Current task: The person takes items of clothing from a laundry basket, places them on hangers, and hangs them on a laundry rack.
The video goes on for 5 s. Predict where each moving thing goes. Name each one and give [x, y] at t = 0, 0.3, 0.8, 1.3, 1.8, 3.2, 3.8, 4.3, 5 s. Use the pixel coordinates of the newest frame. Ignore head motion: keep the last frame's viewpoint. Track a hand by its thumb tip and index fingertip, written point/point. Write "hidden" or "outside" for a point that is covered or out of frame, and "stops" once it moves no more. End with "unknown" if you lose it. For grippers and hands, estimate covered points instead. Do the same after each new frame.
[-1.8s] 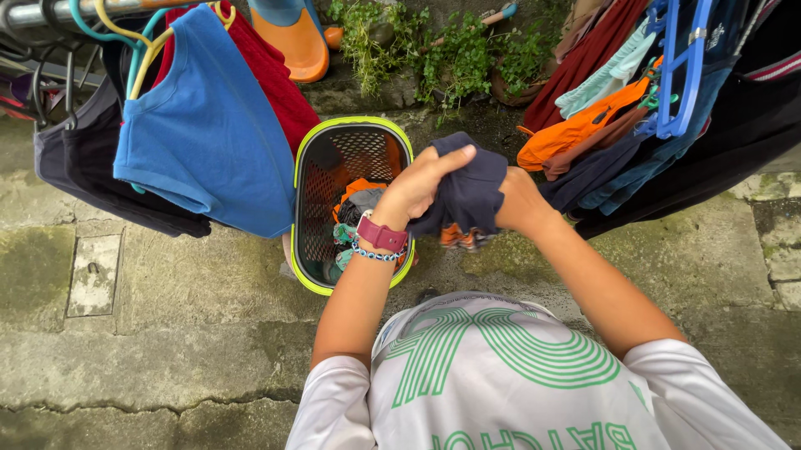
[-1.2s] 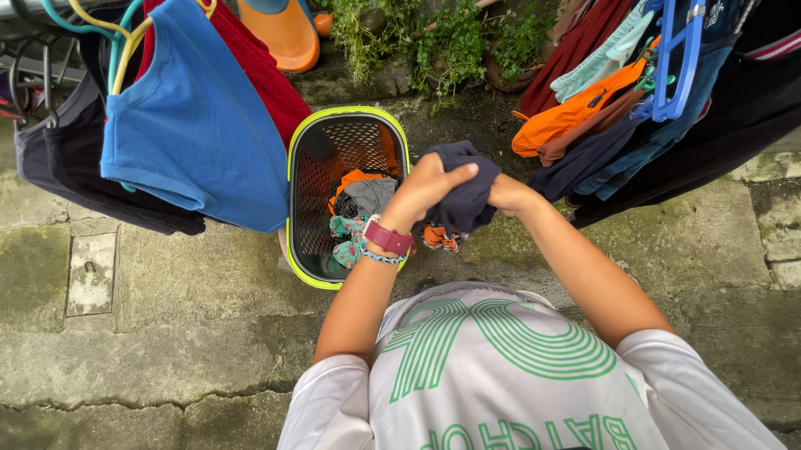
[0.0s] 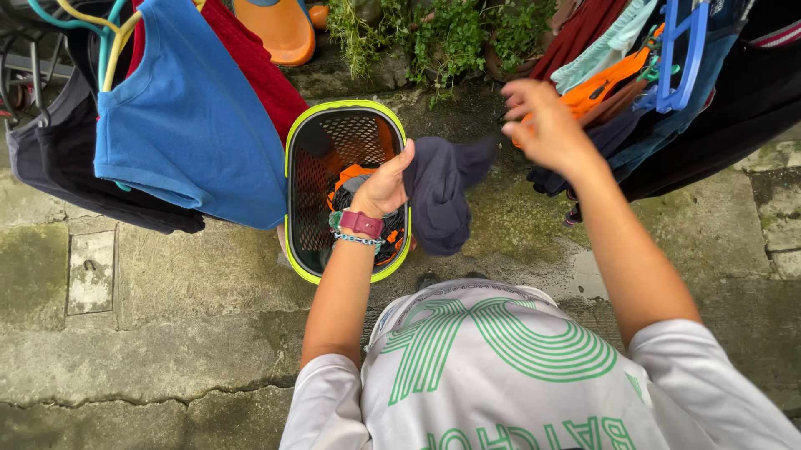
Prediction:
navy T-shirt with basketball print: [441, 188] [421, 175] [439, 155] [462, 179] [438, 145] [441, 176] [424, 173] [475, 190] [461, 193]
left hand: [408, 143]/[437, 152] [399, 145]/[425, 139] [466, 182]/[438, 188] [436, 168]/[442, 156] [420, 145]/[417, 113] [444, 174]/[435, 162] [391, 140]/[397, 125] [424, 170]/[415, 168] [424, 156]/[441, 148]
right hand: [511, 126]/[509, 94] [481, 179]/[466, 179] [476, 191]/[465, 184] [480, 155]/[466, 155] [584, 89]/[598, 68] [466, 174]/[477, 177] [483, 187]/[489, 171] [514, 134]/[504, 144] [545, 123]/[544, 117]

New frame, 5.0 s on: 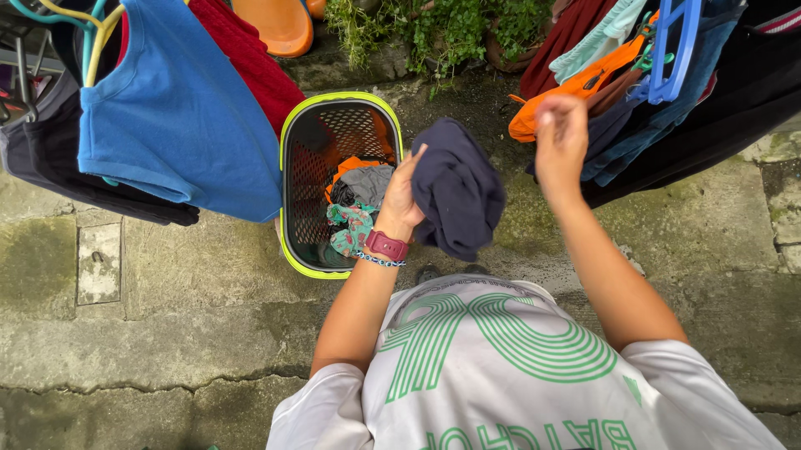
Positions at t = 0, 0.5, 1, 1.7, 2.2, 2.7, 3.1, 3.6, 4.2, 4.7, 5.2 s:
navy T-shirt with basketball print: [457, 188] [444, 151] [392, 133] [458, 157] [443, 144] [455, 113] [457, 99] [422, 46] [437, 45] [425, 64] [406, 127]
pink plastic hanger: hidden hidden hidden hidden hidden hidden hidden outside outside outside [533, 45]
left hand: [419, 150]/[436, 141] [320, 136]/[329, 126] [364, 129]/[390, 130] [394, 128]/[396, 129] [366, 116]/[373, 118] [361, 94]/[385, 75] [386, 66]/[397, 50] [414, 22]/[426, 8] [415, 10]/[421, 13] [403, 64]/[417, 45] [377, 118]/[388, 96]
right hand: [542, 114]/[541, 107] [607, 110]/[593, 107] [444, 188]/[463, 118] [475, 112]/[493, 85] [529, 90]/[504, 76] [525, 58]/[533, 42] [508, 46]/[511, 48] outside outside outside [579, 124]/[572, 144]

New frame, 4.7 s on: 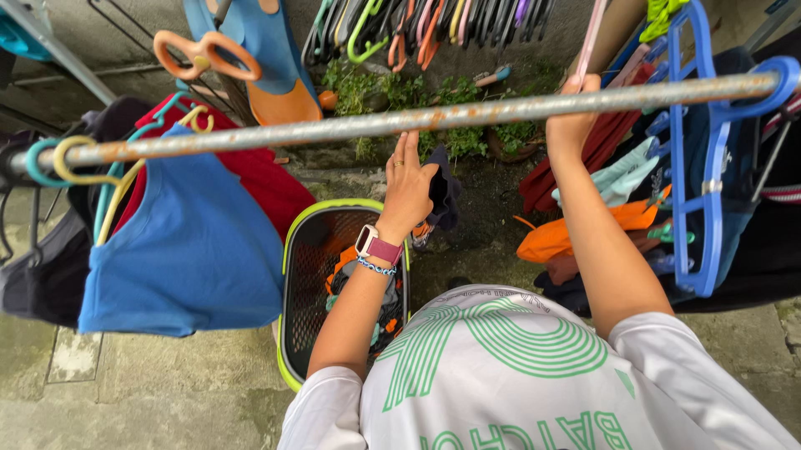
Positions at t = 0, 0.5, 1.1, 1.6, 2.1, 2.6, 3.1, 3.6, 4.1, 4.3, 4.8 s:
navy T-shirt with basketball print: [441, 194] [419, 248] [408, 276] [463, 327] [416, 319] [409, 317] [424, 313] [409, 320] [462, 311] [477, 301] [473, 286]
pink plastic hanger: [589, 44] [549, 196] [488, 284] [466, 282] [482, 293] [404, 298] [380, 301] [384, 295] [435, 251] [460, 250] [490, 222]
left hand: [418, 191]/[434, 177] [390, 243]/[402, 225] [390, 267]/[401, 252] [465, 285]/[445, 273] [485, 296]/[460, 281] [408, 305]/[388, 285] [371, 304]/[359, 295] [387, 296]/[371, 291] [359, 328]/[342, 299] [321, 283]/[316, 272] [391, 279]/[385, 258]
right hand: [576, 80]/[575, 87] [595, 275]/[588, 291] [587, 320]/[587, 322] [557, 283]/[563, 274] [465, 305]/[454, 288] [476, 308]/[477, 278] [515, 292]/[517, 290] [503, 312]/[476, 308] [533, 265]/[545, 256] [558, 263]/[575, 253] [567, 281]/[588, 282]

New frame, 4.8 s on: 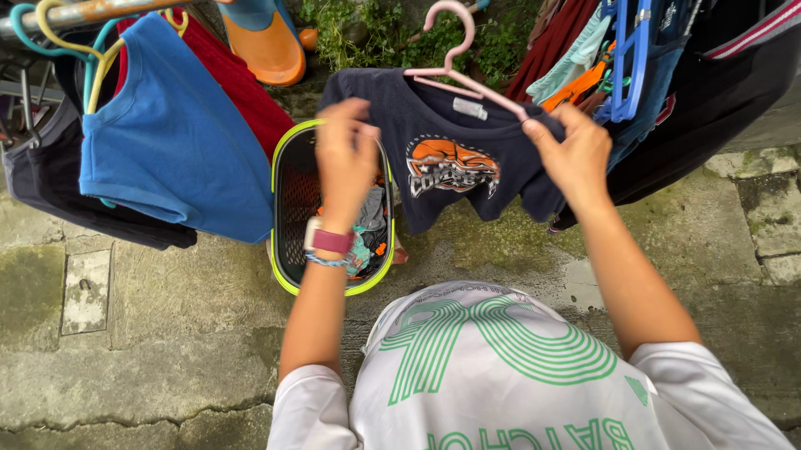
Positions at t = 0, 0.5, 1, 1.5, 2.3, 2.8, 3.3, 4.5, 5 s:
navy T-shirt with basketball print: [448, 153] [455, 148] [477, 148] [403, 156] [234, 135] [245, 125] [209, 139] stops
pink plastic hanger: [457, 77] [471, 112] [488, 105] [353, 96] [155, 77] [169, 64] [136, 82] stops
gray underwear: [364, 207] [364, 207] [364, 207] [364, 207] [364, 207] [364, 207] [364, 207] [363, 228] [359, 208]
left hand: [370, 133]/[363, 111] [495, 148]/[492, 148] [504, 151]/[505, 133] [346, 144]/[349, 124] [169, 105]/[166, 97] [189, 93]/[186, 88] [302, 179]/[300, 155] [373, 251]/[368, 243] [362, 219]/[367, 215]
right hand: [529, 126]/[548, 127] [501, 163]/[510, 159] [496, 189]/[505, 163] [454, 193]/[450, 154] [346, 181]/[333, 154] [327, 176]/[314, 148] [359, 186]/[350, 147] [416, 233]/[409, 217] [408, 225]/[400, 210]

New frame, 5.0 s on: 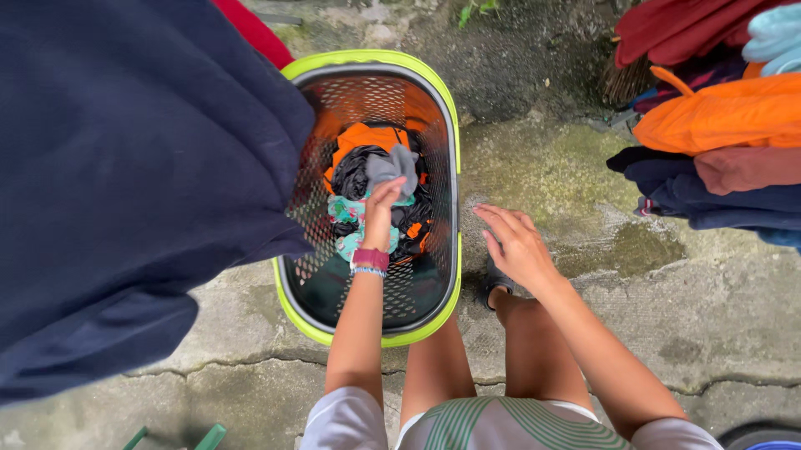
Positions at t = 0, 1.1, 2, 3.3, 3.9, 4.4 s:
gray underwear: [393, 170] [744, 446] outside outside outside outside
left hand: [398, 191]/[404, 181] [678, 399]/[750, 393] [710, 367]/outside unknown
right hand: [486, 234]/[477, 210] outside/[784, 233] unknown

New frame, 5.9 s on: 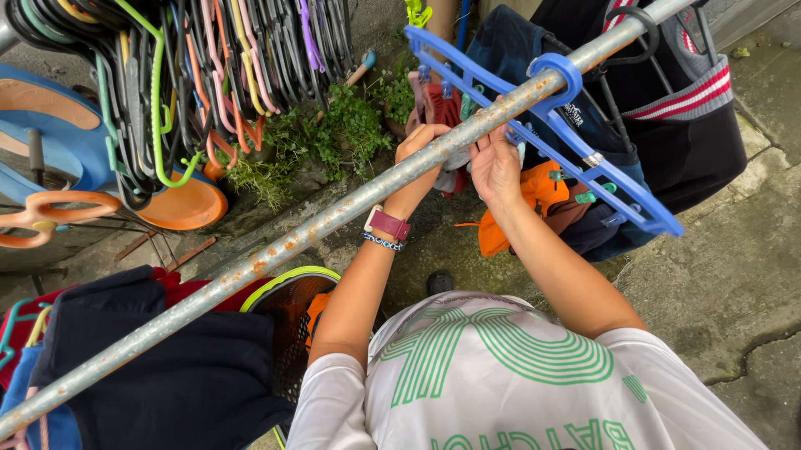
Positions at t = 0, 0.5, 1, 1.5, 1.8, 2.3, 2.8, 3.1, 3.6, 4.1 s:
gray underwear: [453, 165] [459, 177] [471, 161] [471, 161] [471, 161] [471, 161] [471, 161] [471, 161] [471, 161] hidden
left hand: [448, 144]/[449, 131] [471, 139]/[462, 135] [482, 227]/[472, 199] [494, 273]/[483, 239] [470, 324]/[452, 288] [388, 408]/[371, 375] outside/[282, 430] outside/[269, 431] [321, 427]/[314, 404] [357, 394]/[349, 382]
right hand: [502, 127]/[494, 115] [497, 138]/[497, 128] [473, 203]/[485, 169] [487, 270]/[486, 232] [469, 328]/[460, 287] [382, 411]/[366, 370] outside/[284, 431] outside/[275, 427] [328, 419]/[318, 382] [353, 410]/[344, 380]

